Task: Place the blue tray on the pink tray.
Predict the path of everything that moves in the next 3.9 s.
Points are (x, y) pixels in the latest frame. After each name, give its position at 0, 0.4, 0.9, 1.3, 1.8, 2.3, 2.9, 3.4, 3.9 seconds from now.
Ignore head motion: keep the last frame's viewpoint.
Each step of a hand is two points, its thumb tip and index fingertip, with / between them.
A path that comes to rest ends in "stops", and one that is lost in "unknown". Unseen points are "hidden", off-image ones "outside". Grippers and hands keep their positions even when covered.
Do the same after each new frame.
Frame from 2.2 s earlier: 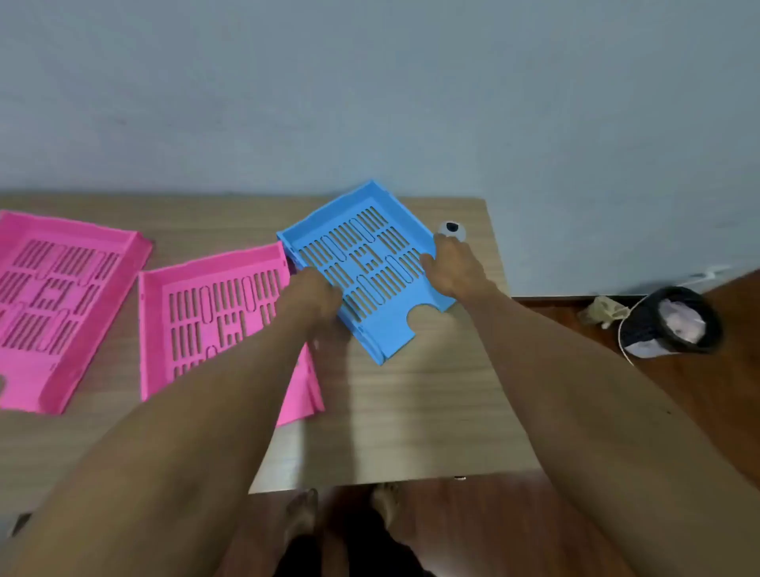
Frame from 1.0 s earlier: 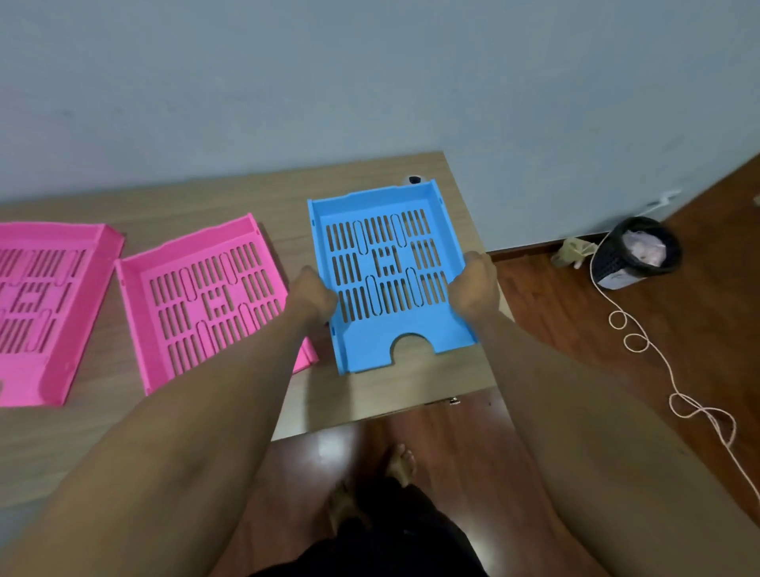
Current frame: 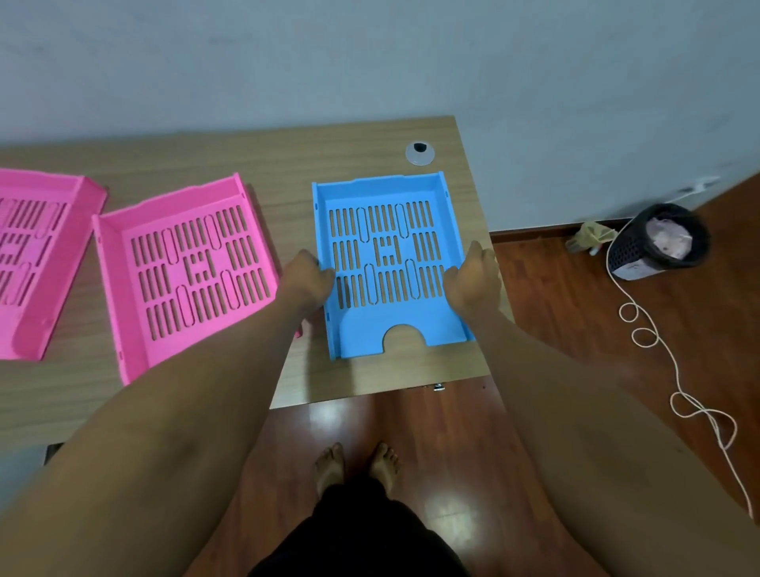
pink plastic paper tray: (195, 271) (195, 271) (205, 273) (215, 272) (219, 238) (328, 224) (392, 246) stops
left hand: (329, 269)/(318, 267) (259, 253)/(247, 249) (118, 301)/(120, 296) (118, 341)/(122, 328) (101, 294)/(98, 280) (230, 272)/(222, 256) (321, 288)/(312, 275) (324, 284)/(316, 270) (323, 278)/(318, 267)
right hand: (457, 270)/(470, 252) (378, 244)/(382, 217) (266, 272)/(263, 257) (270, 296)/(273, 275) (273, 280)/(280, 263) (405, 276)/(411, 256) (480, 282)/(477, 267) (480, 267)/(466, 260) (477, 264)/(463, 258)

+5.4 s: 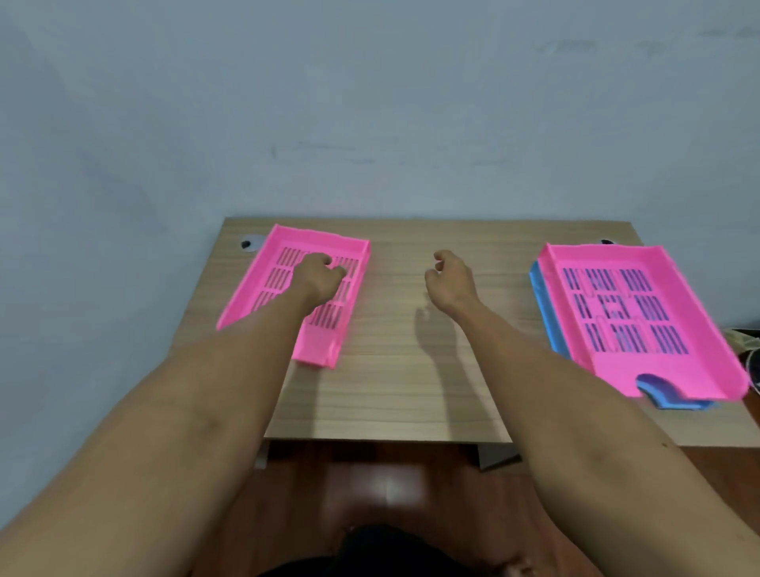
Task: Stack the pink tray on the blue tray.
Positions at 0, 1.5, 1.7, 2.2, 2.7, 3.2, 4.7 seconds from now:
pink plastic paper tray: (302, 289) (322, 292) (347, 264) (479, 242) (609, 276) (620, 291) (616, 294)
left hand: (339, 270)/(333, 263) (251, 327)/(263, 321) (275, 300)/(285, 293) (419, 283)/(430, 274) (593, 323)/(589, 312) (613, 329)/(601, 320) (613, 319)/(597, 313)
right hand: (434, 273)/(437, 258) (373, 324)/(372, 315) (403, 306)/(403, 293) (569, 301)/(568, 280) outside/(743, 315) outside/(751, 327) (754, 328)/(727, 342)

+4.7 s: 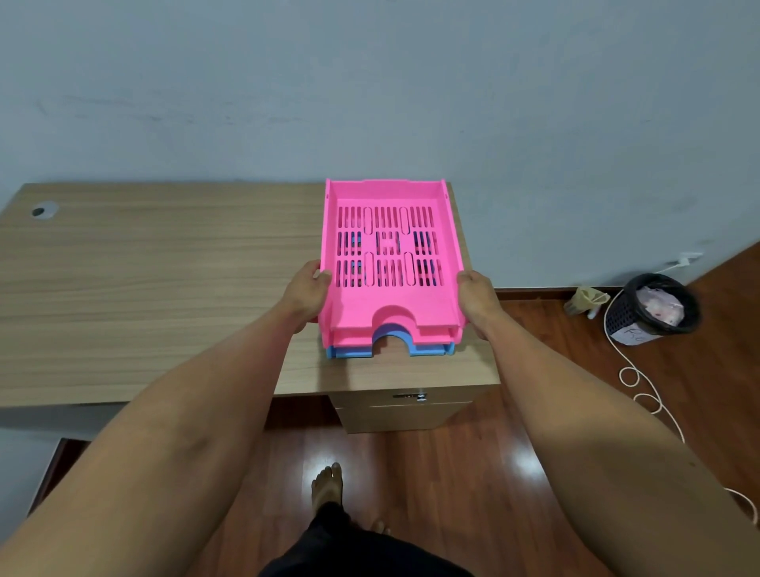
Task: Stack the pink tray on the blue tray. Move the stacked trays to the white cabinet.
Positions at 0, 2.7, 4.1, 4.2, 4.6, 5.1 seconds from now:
blue plastic paper tray: (392, 337) outside hidden hidden hidden hidden
pink plastic paper tray: (392, 321) outside hidden hidden hidden hidden
pink plastic paper tray: (389, 250) outside hidden hidden hidden hidden
right hand: (459, 274)/(445, 289) outside unknown

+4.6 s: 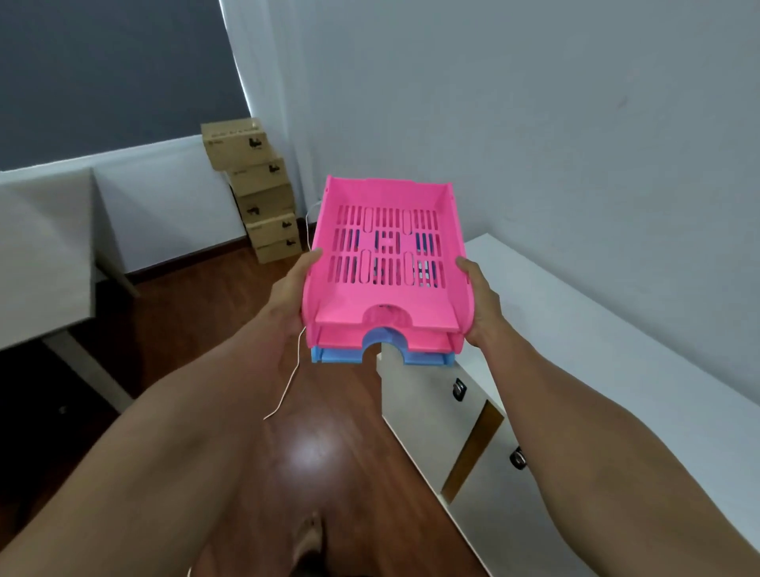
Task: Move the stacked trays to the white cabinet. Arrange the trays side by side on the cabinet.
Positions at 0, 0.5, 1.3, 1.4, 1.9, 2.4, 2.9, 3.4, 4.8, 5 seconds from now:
blue plastic paper tray: (384, 340) (400, 283) (428, 287) (431, 287) (445, 281) stops
pink plastic paper tray: (386, 322) (408, 272) (439, 278) (441, 278) (457, 272) (456, 270) (472, 260) stops
pink plastic paper tray: (387, 249) (430, 211) (466, 223) (468, 223) (484, 218) (482, 217) (473, 219) (524, 227) (555, 370) (554, 361)
left hand: (325, 256)/(331, 268) (383, 194)/(389, 214) (428, 204)/(434, 226) (431, 206)/(436, 226) (446, 200)/(451, 221) (448, 203)/(452, 217) (438, 208)/(446, 205) (470, 217)/(479, 209) (489, 346)/(488, 336) (487, 344)/(485, 336)
right hand: (447, 263)/(444, 271) (466, 240)/(472, 256) (492, 248)/(498, 269) (496, 247)/(502, 268) (514, 245)/(514, 261) (511, 243)/(516, 261) (510, 261)/(503, 256) (565, 296)/(559, 286) (616, 458)/(607, 456) (614, 447)/(607, 445)

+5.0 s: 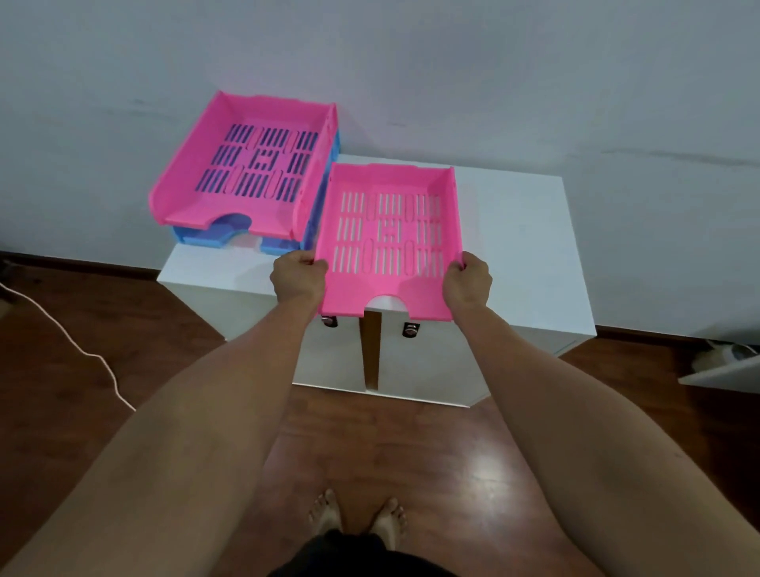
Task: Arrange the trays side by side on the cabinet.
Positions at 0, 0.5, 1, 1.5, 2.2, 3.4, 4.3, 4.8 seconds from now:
pink plastic paper tray: (255, 164) (255, 164) (255, 164) (255, 164) (255, 164) (317, 137) (532, 181) (529, 213)
pink plastic paper tray: (388, 237) (386, 212) (384, 198) (384, 197) (376, 213) stops
left hand: (325, 263)/(317, 257) (319, 259)/(294, 251) (311, 245)/(302, 251) (300, 242)/(287, 247) (169, 173)/(159, 155) (221, 164)/(241, 156) (447, 220)/(445, 191) (461, 241)/(438, 206)
right hand: (465, 272)/(463, 276) (455, 244)/(452, 244) (449, 227)/(443, 230) (424, 200)/(440, 192) (286, 182)/(322, 170) (391, 191)/(386, 178) (631, 246)/(613, 229) (619, 272)/(603, 253)

